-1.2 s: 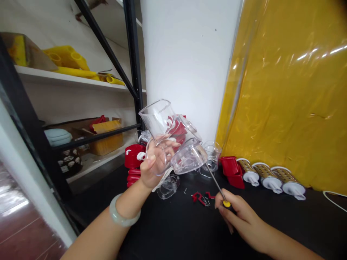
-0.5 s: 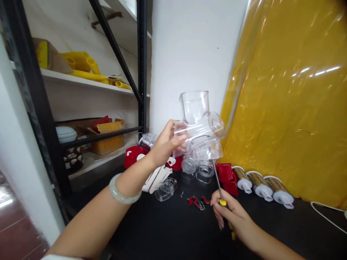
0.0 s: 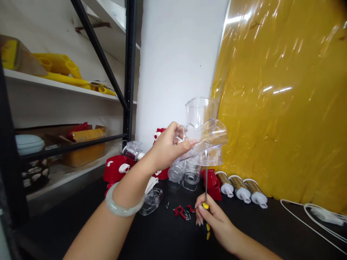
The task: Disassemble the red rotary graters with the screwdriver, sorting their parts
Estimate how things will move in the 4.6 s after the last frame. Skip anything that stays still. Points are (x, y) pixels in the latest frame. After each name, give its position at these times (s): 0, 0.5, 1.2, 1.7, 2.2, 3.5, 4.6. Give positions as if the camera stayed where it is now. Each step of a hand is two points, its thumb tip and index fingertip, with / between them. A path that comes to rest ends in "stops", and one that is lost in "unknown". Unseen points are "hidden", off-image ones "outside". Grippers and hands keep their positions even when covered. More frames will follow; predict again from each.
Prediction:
yellow and black screwdriver: (206, 201) (205, 204) (204, 204) (205, 206) (203, 205) (200, 202) (198, 205)
left hand: (197, 142)/(184, 135) (195, 143)/(182, 137) (194, 142)/(181, 137) (194, 143)/(182, 138) (195, 149)/(185, 139) stops
right hand: (199, 206)/(196, 209) (198, 208)/(196, 213) (198, 208)/(197, 214) (199, 210)/(197, 215) (197, 209)/(198, 216) (199, 219)/(195, 190) (197, 212)/(198, 185)

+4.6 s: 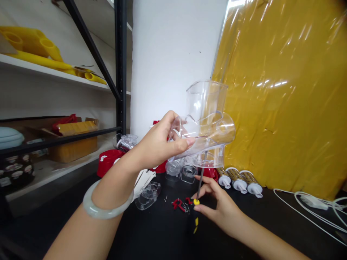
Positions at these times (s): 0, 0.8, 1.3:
right hand: (196, 206)/(197, 178) (193, 214)/(196, 178) (191, 213)/(191, 180)

